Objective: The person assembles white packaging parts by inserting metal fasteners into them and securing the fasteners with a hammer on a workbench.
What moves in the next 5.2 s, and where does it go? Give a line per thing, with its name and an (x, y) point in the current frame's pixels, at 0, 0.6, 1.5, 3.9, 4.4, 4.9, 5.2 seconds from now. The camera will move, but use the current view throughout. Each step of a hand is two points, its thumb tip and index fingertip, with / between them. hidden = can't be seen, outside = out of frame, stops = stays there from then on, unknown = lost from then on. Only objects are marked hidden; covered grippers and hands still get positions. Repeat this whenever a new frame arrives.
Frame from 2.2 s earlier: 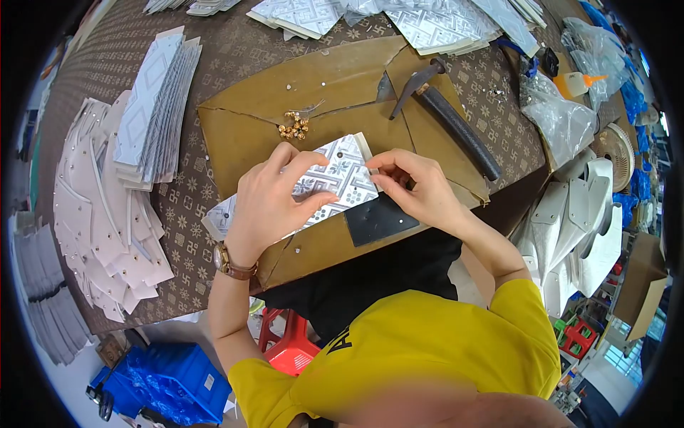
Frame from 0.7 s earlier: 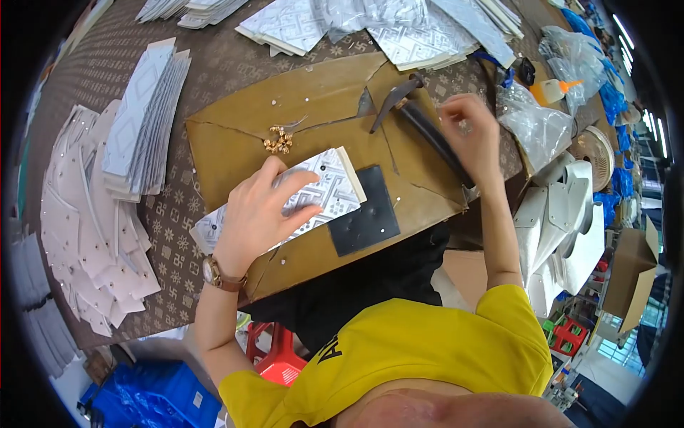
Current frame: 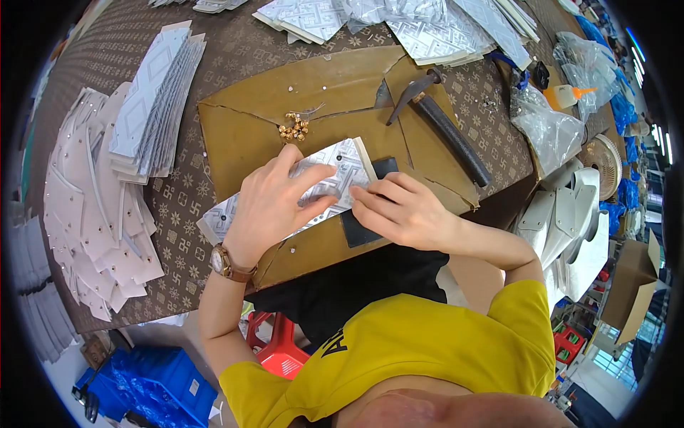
dark metal hammer: (440, 126) (480, 152) (448, 129) stops
white patterned panel: (299, 193) (300, 194) (227, 158) hidden hidden hidden hidden
white patterned panel: (146, 91) (146, 91) (146, 91) (146, 91) (152, 74) (135, 47) (178, 106)
left hand: (330, 200)/(327, 175) (332, 199)/(329, 175) (199, 148)/(185, 118) unknown
right hand: (373, 210)/(360, 202) (454, 169)/(453, 156) (374, 86)/(373, 79) unknown

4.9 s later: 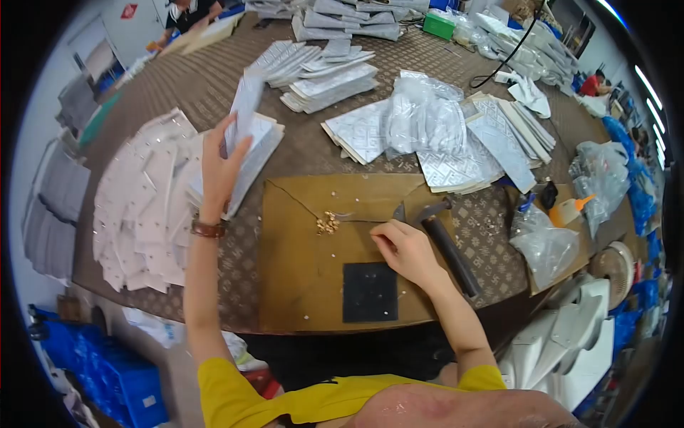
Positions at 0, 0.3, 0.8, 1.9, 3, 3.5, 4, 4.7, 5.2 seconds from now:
white patterned panel: (242, 120) (261, 179) (271, 183) (317, 277) (318, 274) (316, 273) stops
left hand: (247, 143)/(235, 119) (224, 162)/(275, 144) (268, 198)/(271, 156) (314, 301)/(350, 279) stops
right hand: (377, 237)/(377, 233) (371, 235)/(370, 232) (339, 223)/(339, 219) (375, 286)/(375, 273) (481, 228)/(483, 223) (489, 225)/(492, 223) (471, 225)/(474, 224) (400, 254)/(398, 248) (374, 276)/(370, 265)

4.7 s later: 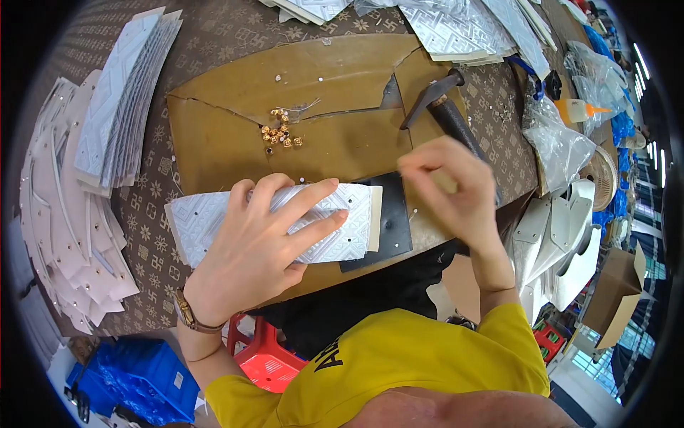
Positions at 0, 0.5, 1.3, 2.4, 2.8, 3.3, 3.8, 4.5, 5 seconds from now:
dark metal hammer: (453, 126) (453, 126) (453, 126) (442, 135) (449, 144) stops
white patterned panel: (278, 223) (279, 219) (277, 222) (274, 221) (145, 166) (211, 143) (283, 181) (284, 195) (289, 194)
left hand: (292, 261)/(340, 223) (291, 263)/(342, 220) (290, 262)/(337, 221) (290, 259)/(325, 211) (74, 187)/(155, 89) (225, 207)/(202, 92) (292, 239)/(320, 202) (300, 245)/(336, 222) (296, 241)/(336, 223)
right hand: (415, 166)/(412, 157) (377, 206)/(371, 193) (380, 212)/(370, 198) (444, 152)/(446, 141) (317, 158)/(315, 147) (314, 154)/(313, 146) (381, 203)/(380, 194) (380, 212)/(374, 195) (472, 137)/(474, 127)

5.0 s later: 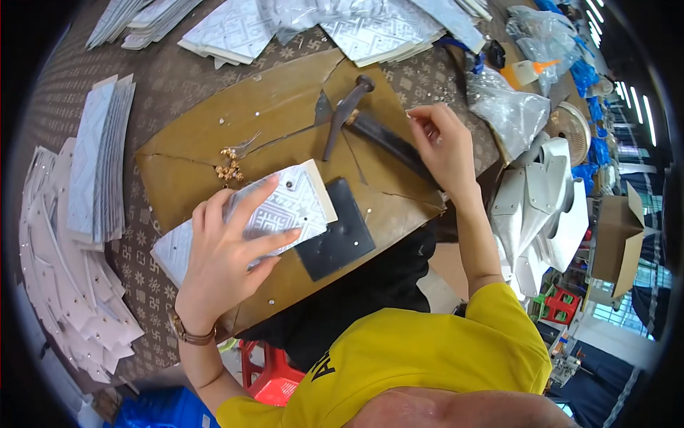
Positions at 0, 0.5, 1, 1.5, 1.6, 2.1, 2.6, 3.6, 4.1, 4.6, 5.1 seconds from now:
dark metal hammer: (383, 136) (383, 136) (383, 136) (383, 136) (378, 138) (502, 271) (392, 121) (402, 137) stops
white patterned panel: (248, 220) (247, 223) (236, 227) (239, 228) (239, 228) (238, 226) (251, 232) (109, 192) (139, 209) (248, 244) (259, 251)
left hand: (264, 260)/(292, 237) (263, 261)/(289, 240) (264, 260)/(289, 238) (264, 260)/(287, 239) (264, 261)/(288, 239) (264, 260)/(285, 240) (257, 283)/(264, 216) (96, 205)/(93, 184) (113, 194)/(113, 168) (247, 225)/(246, 194) (280, 254)/(291, 232)
right hand: (407, 128)/(406, 118) (411, 111)/(411, 106) (322, 208)/(314, 206) (341, 201)/(337, 194) (361, 148)/(366, 134) (406, 261)/(401, 239) (394, 120)/(392, 110) (253, 175)/(252, 164) (284, 199)/(282, 190) (333, 210)/(332, 197) (331, 224)/(325, 208)

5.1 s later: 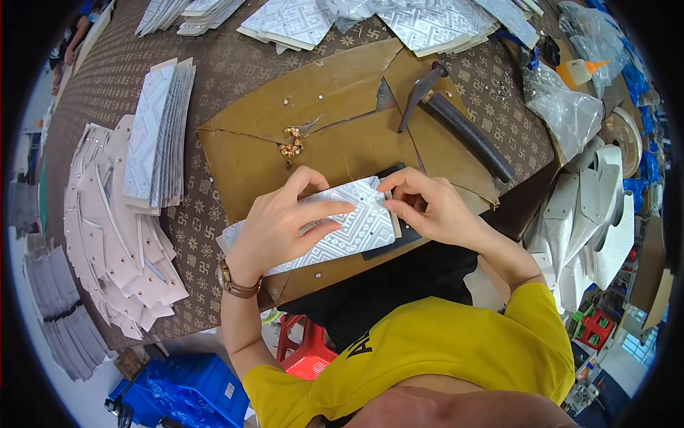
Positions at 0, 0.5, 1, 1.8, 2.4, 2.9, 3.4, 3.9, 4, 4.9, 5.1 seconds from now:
white patterned panel: (315, 225) (314, 223) (251, 198) (275, 198) (325, 217) (314, 208) (326, 227) (289, 200) (267, 190) (266, 195) (264, 212)
small gold fastener: hidden hidden (322, 181) hidden hidden hidden hidden hidden hidden (359, 195) (359, 195)
left hand: (336, 230)/(349, 210) (336, 227)/(348, 204) (251, 180)/(299, 160) (261, 173)/(311, 183) (300, 183)/(273, 134) (298, 185)/(284, 155) (311, 188)/(293, 158) (263, 169)/(251, 146) (244, 161)/(236, 139) (229, 160)/(233, 136) (234, 161)/(242, 130)
right hand: (388, 206)/(383, 190) (389, 203)/(385, 181) (347, 181)/(339, 157) (333, 162)/(320, 147) (327, 168)/(318, 155) (357, 124)/(368, 104) (327, 164)/(325, 152) (329, 200)/(322, 195) (335, 271)/(318, 286) (405, 338)/(405, 404) (469, 338)/(475, 361)

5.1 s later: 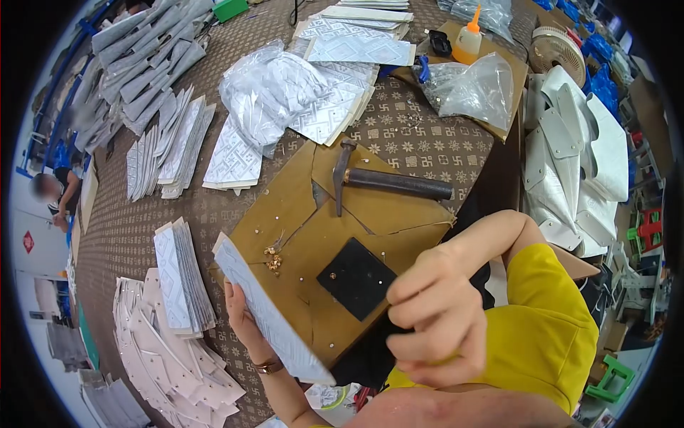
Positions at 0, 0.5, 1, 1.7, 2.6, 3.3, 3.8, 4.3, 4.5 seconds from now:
white patterned panel: (269, 312) (261, 313) (263, 304) (277, 304) (259, 317) (252, 318) (258, 318) (298, 301) (299, 300)
small gold fastener: hidden (253, 376) (249, 367) (283, 375) (268, 381) (256, 379) (258, 383) hidden hidden
left hand: (234, 286)/(234, 263) (244, 290)/(269, 264) (251, 298)/(277, 275) (264, 294)/(304, 290) (250, 296)/(272, 275) (242, 304)/(260, 281) (241, 299)/(260, 271) (291, 285)/(258, 260) (296, 286)/(265, 261)
right hand: (385, 349)/(390, 365) (275, 272)/(264, 262) (282, 258)/(267, 232) (290, 267)/(274, 237) (308, 185)/(301, 167) (410, 100)/(411, 99) (278, 250)/(273, 247) (289, 241)/(281, 236) (292, 263)/(283, 261)

